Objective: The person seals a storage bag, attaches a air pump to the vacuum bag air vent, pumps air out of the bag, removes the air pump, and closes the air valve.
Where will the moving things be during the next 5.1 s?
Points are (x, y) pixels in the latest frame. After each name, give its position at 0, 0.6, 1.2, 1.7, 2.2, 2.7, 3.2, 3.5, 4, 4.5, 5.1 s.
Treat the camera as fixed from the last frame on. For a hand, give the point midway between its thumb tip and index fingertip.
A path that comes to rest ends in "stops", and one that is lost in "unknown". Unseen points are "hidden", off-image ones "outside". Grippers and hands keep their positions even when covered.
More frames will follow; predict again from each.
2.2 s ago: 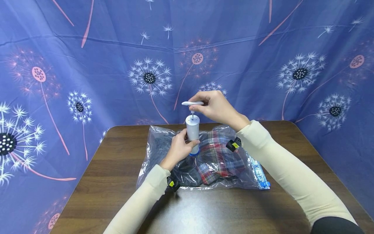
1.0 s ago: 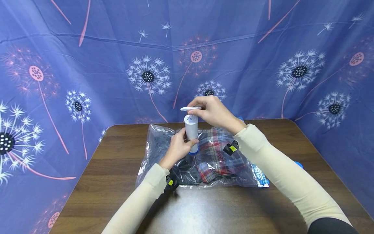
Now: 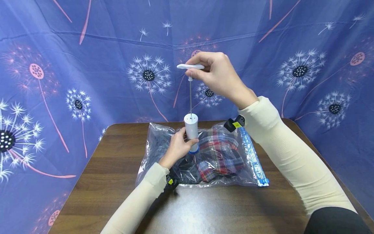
right hand: (189, 69) (189, 105) (191, 115) (192, 111) (192, 82) (191, 69) (188, 102) (189, 112) (190, 113) (189, 94) (191, 73)

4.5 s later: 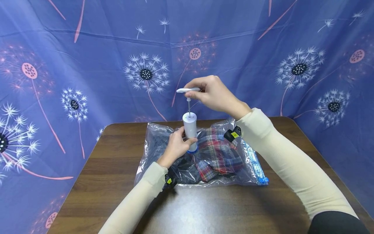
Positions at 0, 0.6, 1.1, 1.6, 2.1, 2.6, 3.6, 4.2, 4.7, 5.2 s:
right hand: (188, 93) (189, 71) (190, 113) (188, 115) (189, 113) (189, 86) (188, 116) (189, 109) (185, 75) (185, 102)

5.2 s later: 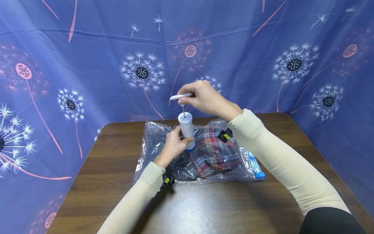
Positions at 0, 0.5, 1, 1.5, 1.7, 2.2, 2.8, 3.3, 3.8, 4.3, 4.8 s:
right hand: (181, 100) (184, 113) (183, 111) (178, 84) (175, 74) (180, 102) (183, 113) (182, 101) (181, 80) (183, 106) (183, 111)

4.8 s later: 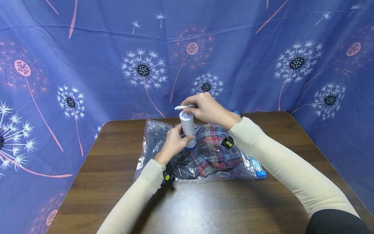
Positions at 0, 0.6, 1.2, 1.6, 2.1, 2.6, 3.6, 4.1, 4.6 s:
right hand: (185, 109) (186, 94) (187, 73) (187, 108) (187, 110) (186, 89) (184, 108) (185, 111) (188, 110)

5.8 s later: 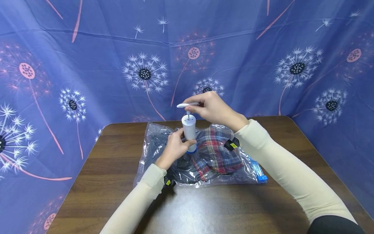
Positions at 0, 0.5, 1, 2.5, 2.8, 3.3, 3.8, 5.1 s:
right hand: (187, 107) (188, 114) (188, 113) (188, 113) (185, 101) (183, 72) (184, 106) (187, 109)

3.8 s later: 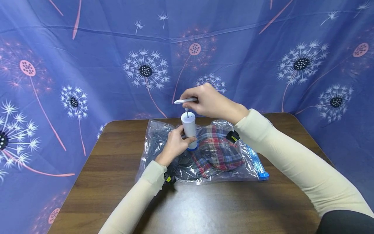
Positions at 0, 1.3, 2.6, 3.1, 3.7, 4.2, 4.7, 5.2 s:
right hand: (185, 103) (187, 107) (185, 102) (187, 113) (187, 114) (189, 113) (187, 98) (185, 61)

